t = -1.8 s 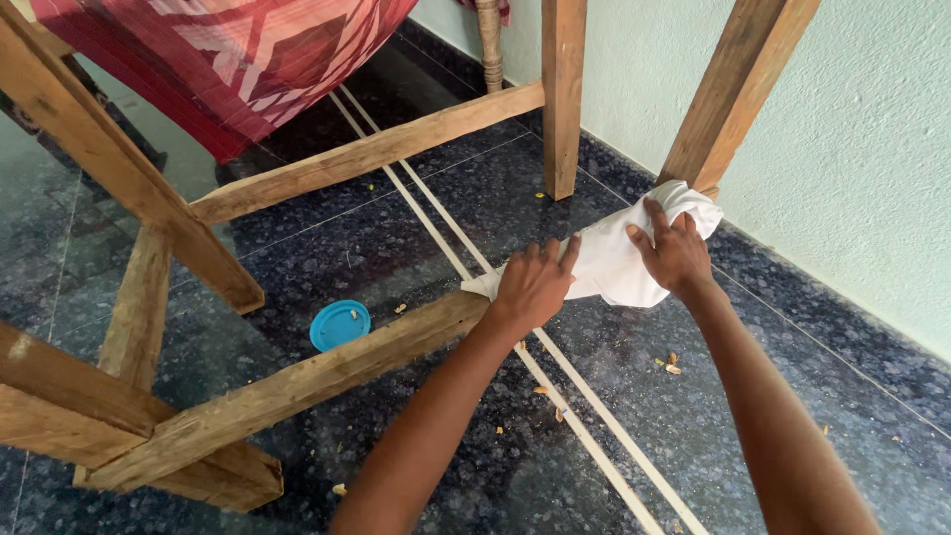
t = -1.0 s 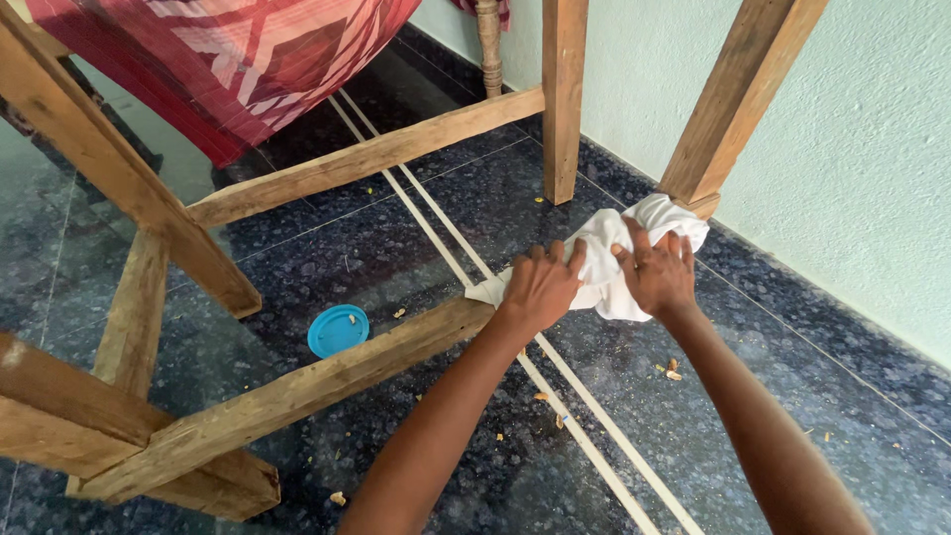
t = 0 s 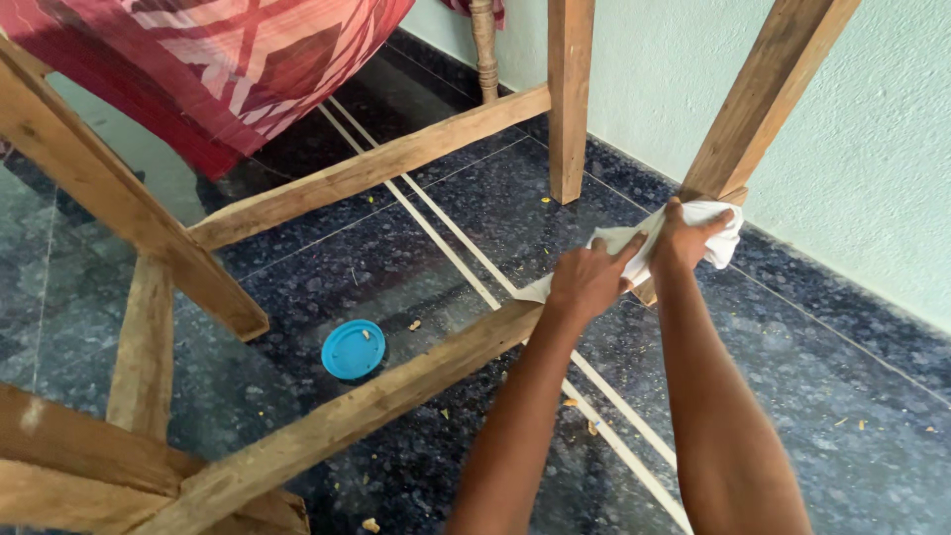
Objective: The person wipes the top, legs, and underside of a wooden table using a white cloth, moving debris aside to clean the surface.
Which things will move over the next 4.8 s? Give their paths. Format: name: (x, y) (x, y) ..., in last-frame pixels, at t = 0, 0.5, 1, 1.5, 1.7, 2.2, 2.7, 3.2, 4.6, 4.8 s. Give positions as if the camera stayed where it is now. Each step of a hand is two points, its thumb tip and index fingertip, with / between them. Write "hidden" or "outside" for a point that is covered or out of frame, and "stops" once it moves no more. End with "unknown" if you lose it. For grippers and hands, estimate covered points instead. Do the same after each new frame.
white cloth: (642, 250) (638, 248) (624, 259) (602, 272) (596, 284) (591, 282) (582, 283) (573, 291) (512, 366) (507, 373)
left hand: (627, 283)/(643, 236) (620, 285)/(638, 237) (586, 296)/(615, 257) (570, 324)/(588, 271) (570, 324)/(581, 270) (571, 309)/(558, 276) (559, 303)/(550, 278) (550, 318)/(539, 286) (472, 399)/(498, 358) (465, 409)/(491, 368)
right hand: (671, 204)/(734, 214) (677, 215)/(715, 231) (656, 229)/(694, 249) (629, 250)/(671, 268) (614, 259)/(659, 272) (608, 261)/(659, 276) (591, 263)/(649, 275) (587, 268)/(646, 280) (523, 325)/(578, 328) (520, 325)/(573, 332)

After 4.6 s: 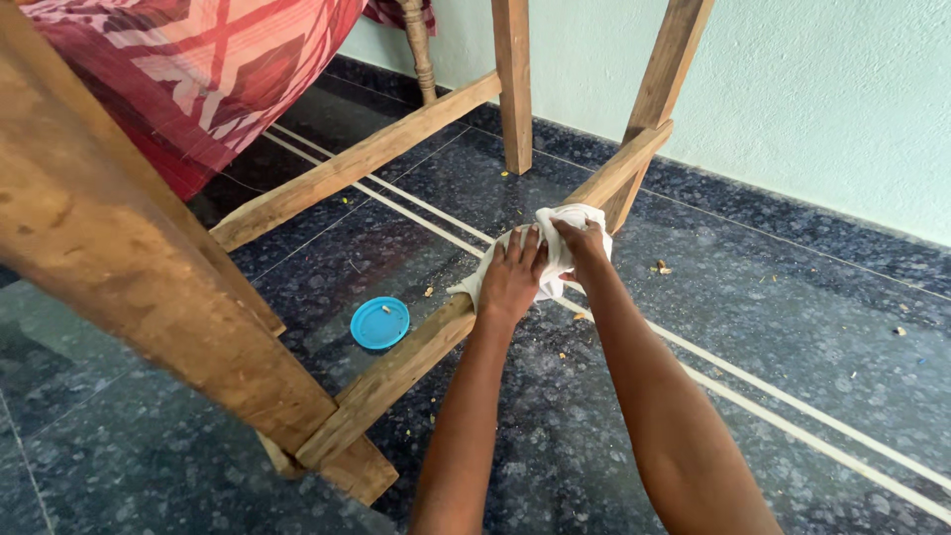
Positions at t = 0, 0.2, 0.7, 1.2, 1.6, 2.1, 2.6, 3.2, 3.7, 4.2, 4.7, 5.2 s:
white cloth: (551, 250) (548, 257) (544, 239) (551, 225) (554, 220) (553, 225) (548, 243) (531, 254) (533, 251) (538, 254) (507, 277) (494, 288)
left hand: (532, 276)/(545, 240) (529, 283)/(544, 246) (530, 284)/(543, 240) (509, 267)/(552, 226) (522, 252)/(555, 220) (537, 255)/(556, 223) (526, 255)/(513, 230) (518, 266)/(501, 242) (526, 268)/(505, 236) (518, 268)/(508, 238) (487, 299)/(488, 259) (472, 336)/(486, 296)
right hand: (553, 217)/(585, 219) (549, 220)/(581, 225) (564, 207)/(583, 222) (580, 194)/(607, 206) (580, 190)/(611, 198) (578, 194)/(603, 199) (562, 212)/(576, 215) (539, 226)/(559, 224) (545, 229)/(560, 222) (543, 239)/(556, 233) (514, 246)/(547, 250) (508, 249)/(553, 251)

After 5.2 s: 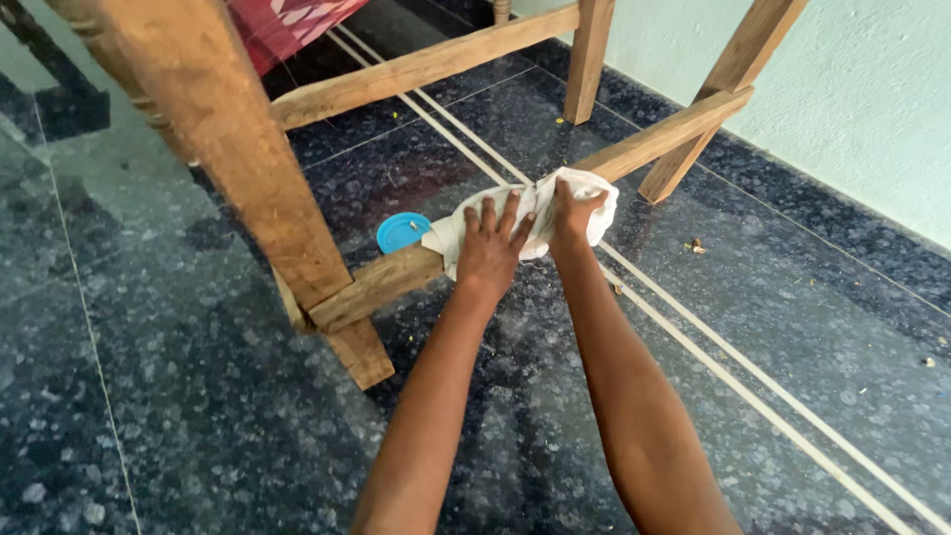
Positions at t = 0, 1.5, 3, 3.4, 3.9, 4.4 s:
white cloth: (536, 215) (534, 209) (480, 264) (499, 252) (511, 270) (563, 237)
left hand: (507, 251)/(529, 216) (496, 254)/(486, 203) (449, 268)/(446, 246) (468, 253)/(469, 219) (484, 248)/(483, 219) (496, 231)/(490, 221)
right hand: (559, 182)/(604, 195) (565, 167)/(613, 176) (495, 249)/(516, 246) (535, 224)/(557, 226) (543, 248)/(522, 253) (529, 222)/(554, 203)

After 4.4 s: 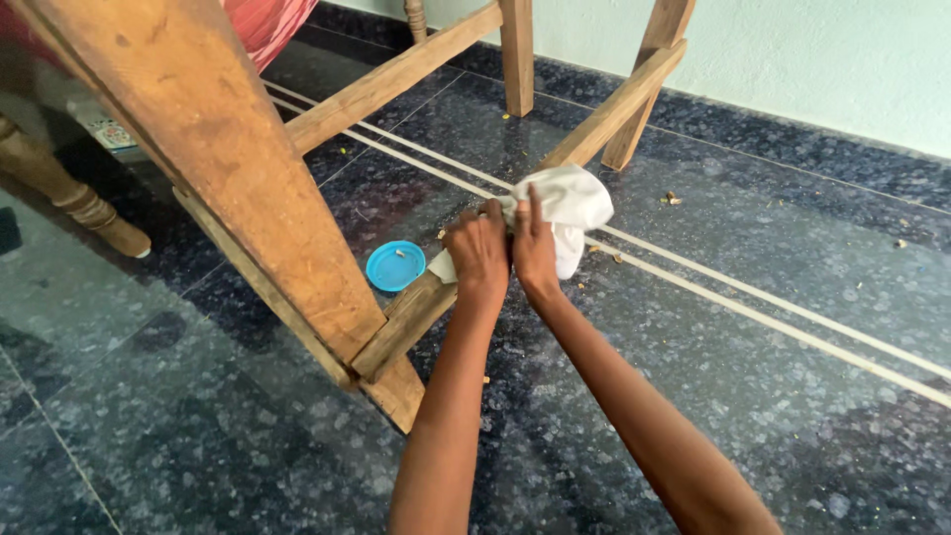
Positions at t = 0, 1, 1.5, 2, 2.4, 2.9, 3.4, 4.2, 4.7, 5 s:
white cloth: (557, 213) (569, 201) (566, 193) (570, 196) (571, 196) (555, 191) (559, 192) (612, 144) (627, 129) (599, 129)
left hand: (493, 222)/(484, 215) (510, 228)/(501, 185) (511, 224)/(500, 180) (518, 215)/(500, 178) (519, 207)/(498, 182) (517, 200)/(502, 173) (525, 208)/(494, 183) (564, 161)/(553, 141) (596, 146)/(583, 119) (601, 144)/(577, 119)
right hand: (522, 206)/(538, 184) (514, 183)/(563, 160) (510, 172)/(564, 151) (515, 172)/(572, 152) (516, 175)/(573, 154) (521, 166)/(579, 148) (509, 169)/(573, 144) (563, 131)/(613, 118) (588, 116)/(632, 104) (585, 112)/(631, 101)

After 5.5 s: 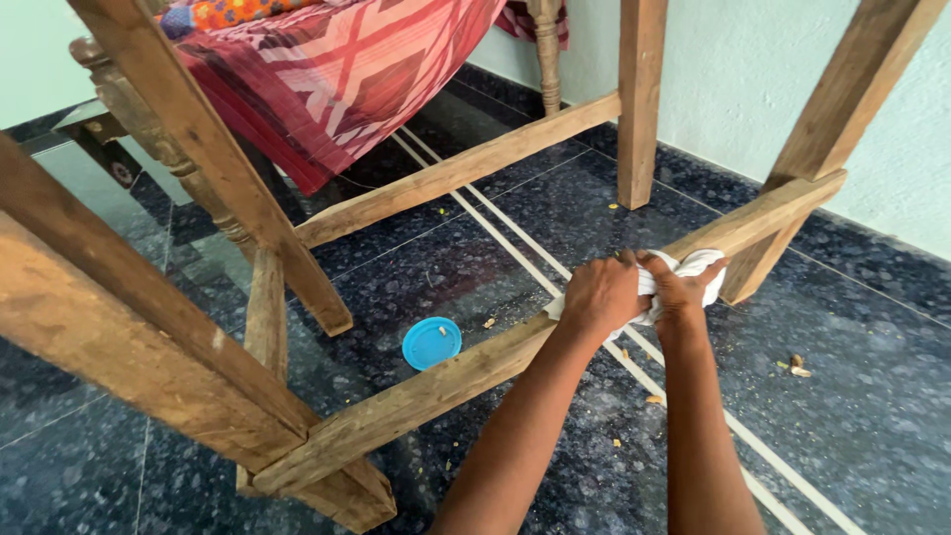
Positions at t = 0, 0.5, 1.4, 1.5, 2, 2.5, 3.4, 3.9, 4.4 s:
white cloth: (651, 282) (659, 301) (604, 338) (601, 343) (574, 369) (531, 385) (473, 430) (440, 444) (476, 460)
left hand: (644, 297)/(620, 261) (636, 277)/(628, 263) (582, 337)/(585, 291) (575, 343)/(580, 296) (543, 375)/(547, 323) (490, 395)/(499, 344) (436, 444)/(442, 392) (395, 441)/(399, 393) (399, 466)/(402, 412)
right hand: (643, 258)/(724, 266) (650, 257)/(714, 258) (601, 300)/(658, 290) (597, 304)/(652, 293) (572, 321)/(628, 313) (533, 338)/(574, 323) (477, 380)/(529, 368) (448, 393)/(507, 378) (424, 413)/(498, 398)

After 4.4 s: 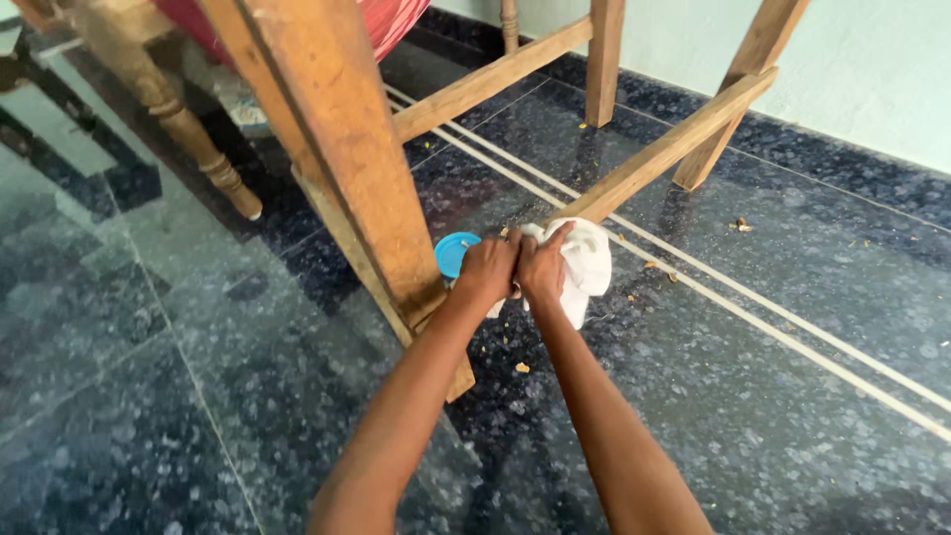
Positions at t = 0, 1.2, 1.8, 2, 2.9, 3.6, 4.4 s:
white cloth: (572, 265) (599, 235) (606, 197) (604, 193) (652, 158) (658, 160) (616, 219)
left hand: (512, 285)/(509, 244) (540, 260)/(522, 237) (557, 256)/(541, 199) (558, 248)/(546, 194) (611, 194)/(600, 158) (620, 187)/(610, 155) (597, 205)/(592, 174)
right hand: (529, 240)/(578, 223) (540, 217)/(585, 190) (557, 204)/(574, 183) (560, 200)/(579, 178) (617, 163)/(637, 143) (625, 155)/(646, 140) (609, 172)/(638, 165)

